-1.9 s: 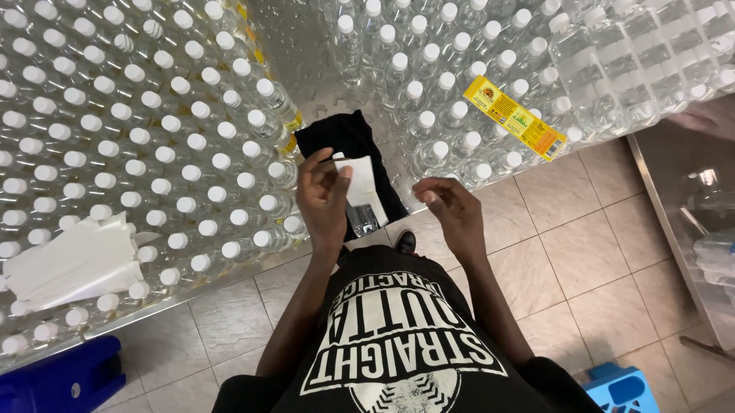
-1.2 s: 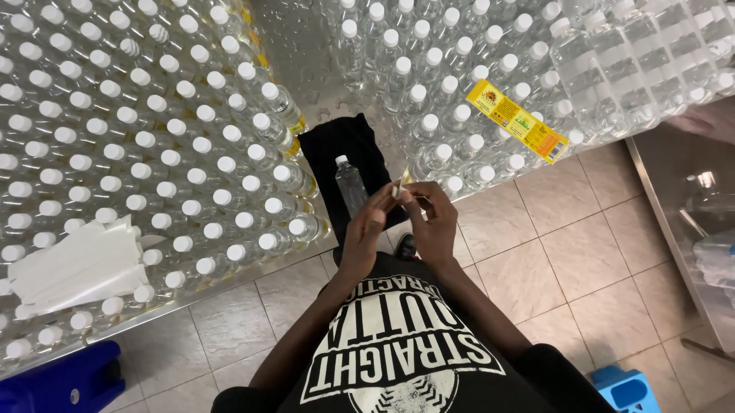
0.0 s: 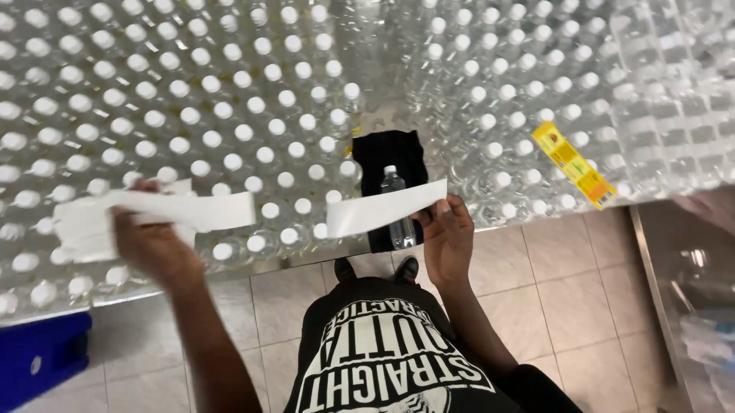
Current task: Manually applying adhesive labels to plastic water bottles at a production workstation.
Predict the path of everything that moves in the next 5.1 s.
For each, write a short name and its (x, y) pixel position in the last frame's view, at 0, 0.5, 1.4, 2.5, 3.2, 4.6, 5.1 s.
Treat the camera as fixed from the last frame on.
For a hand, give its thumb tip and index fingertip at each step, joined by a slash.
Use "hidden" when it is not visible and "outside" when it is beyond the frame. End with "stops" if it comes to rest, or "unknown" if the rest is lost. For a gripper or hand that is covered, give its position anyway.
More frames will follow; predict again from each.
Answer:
clear plastic water bottle: (397, 206) (397, 206) (397, 206) (397, 206) (397, 206) (393, 203) (388, 218)
yellow adhesive label: (387, 209) (461, 202) (392, 197) (390, 234) (387, 237) (409, 216) (402, 246)
white label backing strip: (184, 209) (133, 214) hidden hidden hidden hidden hidden
right hand: (443, 204)/(440, 198) (493, 210)/(489, 197) (441, 236)/(430, 231) (417, 222)/(419, 222) (414, 223)/(417, 223) (428, 235)/(468, 203) (405, 262)/(418, 211)

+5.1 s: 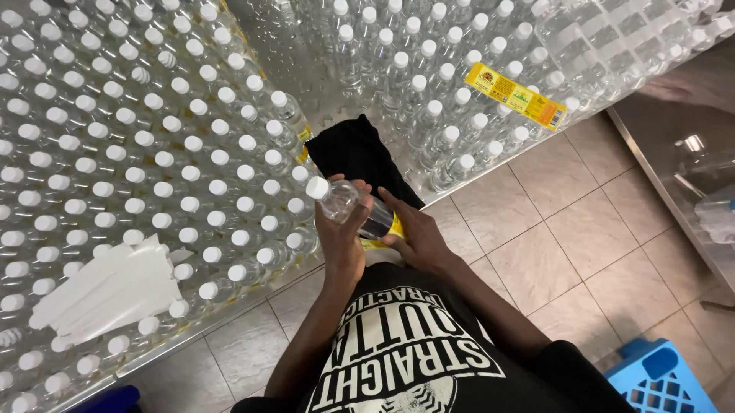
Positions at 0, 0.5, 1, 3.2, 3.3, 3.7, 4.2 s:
clear plastic water bottle: (354, 209) (402, 208) (440, 203) outside stops
yellow adhesive label: (390, 229) (386, 223) (401, 205) outside stops
clear plastic water bottle: hidden hidden hidden hidden hidden (352, 52) (368, 72)
left hand: (372, 201)/(340, 178) (415, 232)/(374, 172) (398, 230)/(379, 196) (351, 166)/(363, 153) (368, 182)/(379, 163) (392, 265)/(410, 234) (384, 355)/(417, 347)
right hand: (383, 245)/(384, 192) (394, 227)/(412, 191) (398, 227)/(427, 197) unknown

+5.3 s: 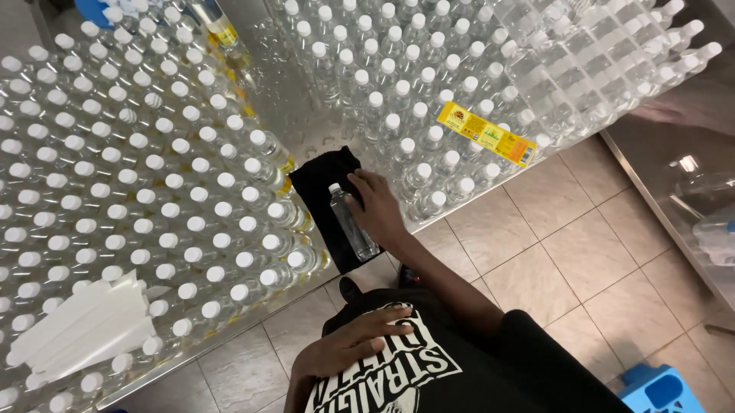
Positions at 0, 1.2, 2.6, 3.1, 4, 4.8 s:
yellow adhesive label: (487, 133) (483, 133) (398, 220) (375, 202) (400, 211) (343, 213)
white label backing strip: hidden hidden (400, 214) (381, 196) (404, 203) (212, 268)
left hand: (385, 341)/(412, 327) (420, 248)/(423, 226) (390, 212)/(387, 199) (345, 197)/(336, 178) (373, 223)/(387, 200) (201, 261)/(216, 241)
right hand: (350, 197)/(352, 174) (499, 148)/(492, 140) (394, 209)/(394, 192) (422, 215)/(423, 211) (406, 207)/(403, 199) (364, 220)/(359, 214)

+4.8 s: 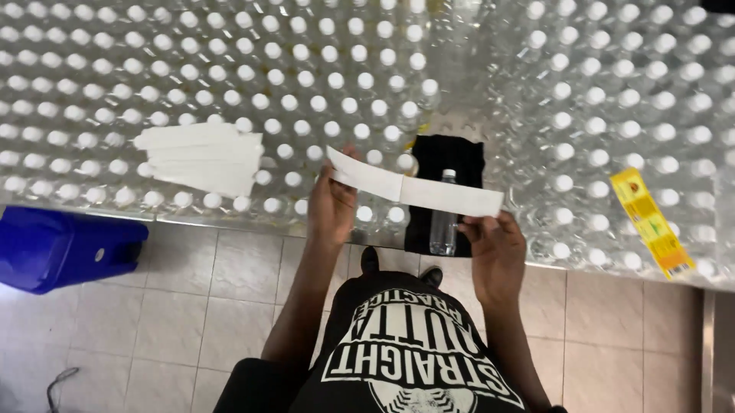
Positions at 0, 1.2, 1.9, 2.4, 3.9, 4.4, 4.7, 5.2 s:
clear plastic water bottle: (444, 215) (444, 215) (444, 215) (444, 215) (458, 209) (479, 201) (437, 201) (420, 210)
yellow adhesive label: (451, 197) (471, 207) (448, 227) (445, 232) (455, 228) (507, 241) (469, 225) (427, 252)
white label backing strip: (364, 176) (232, 153) hidden hidden hidden hidden hidden hidden
left hand: (326, 160)/(344, 151) (463, 233)/(462, 207) (443, 231)/(429, 222) (438, 227)/(428, 229) (448, 227)/(433, 223) (457, 213)/(445, 165) (443, 180)/(418, 157) (444, 214)/(427, 180)
right hand: (490, 219)/(488, 211) (469, 234)/(478, 215) (469, 230)/(468, 234) (459, 233)/(462, 234) (465, 224)/(472, 227) (484, 260)/(515, 224) (464, 242)/(508, 219) (427, 248)/(452, 211)

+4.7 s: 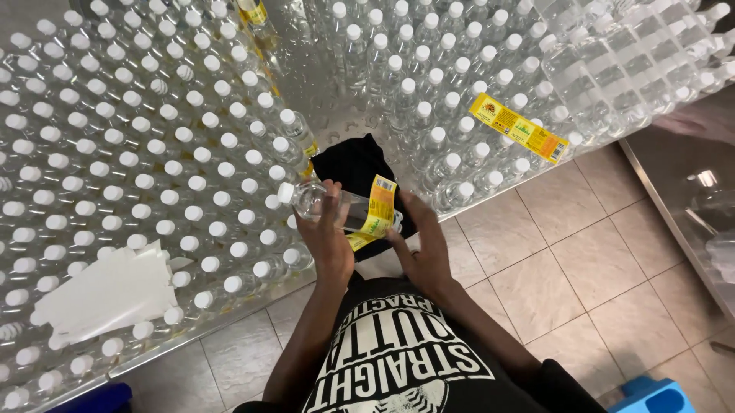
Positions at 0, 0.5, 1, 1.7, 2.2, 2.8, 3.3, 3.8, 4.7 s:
clear plastic water bottle: (341, 209) (327, 228) (363, 253) (416, 211) (420, 176) (283, 1) (259, 17) stops
yellow adhesive label: (379, 213) (360, 255) (365, 235) (372, 209) (391, 208) (290, 35) (265, 37) (266, 31) (266, 31)
clear plastic water bottle: hidden hidden hidden hidden hidden hidden hidden (328, 5) (363, 114)
left hand: (334, 189)/(308, 180) (351, 217)/(324, 196) (391, 273)/(373, 217) (382, 228)/(365, 200) (415, 222)/(391, 179) (310, 188)/(285, 165) (289, 220)/(261, 211) (292, 198)/(281, 184) (311, 288)/(306, 254)
right hand: (384, 230)/(406, 191) (356, 254)/(362, 209) (363, 279)/(385, 232) (402, 237)/(437, 205) (410, 212)/(419, 150) (274, 18)/outside (249, 26)/outside (326, 27)/outside (354, 112)/(381, 75)

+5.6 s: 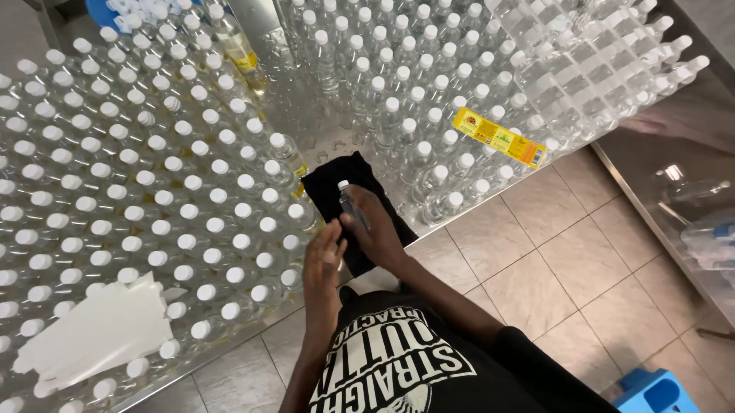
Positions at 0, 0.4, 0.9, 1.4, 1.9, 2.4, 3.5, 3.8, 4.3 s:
clear plastic water bottle: (356, 211) (395, 196) stops
yellow adhesive label: (498, 137) (498, 137) (498, 137) (494, 133) (435, 197) (442, 207) (404, 207) (420, 218) (427, 209)
left hand: (334, 256)/(335, 227) (404, 205)/(419, 188) (394, 216)/(397, 200) (410, 220)/(416, 210) (418, 196)/(407, 183) (423, 201)/(424, 198) (372, 196)/(372, 195) (418, 208)/(407, 195) (417, 225)/(417, 201)
right hand: (342, 216)/(349, 187) (420, 212)/(436, 161) (502, 153)/(495, 143) (501, 148)/(507, 147) (458, 200)/(458, 187) (436, 211)/(438, 188) (448, 217)/(447, 211) (442, 211)/(442, 200) (434, 209)/(429, 203)

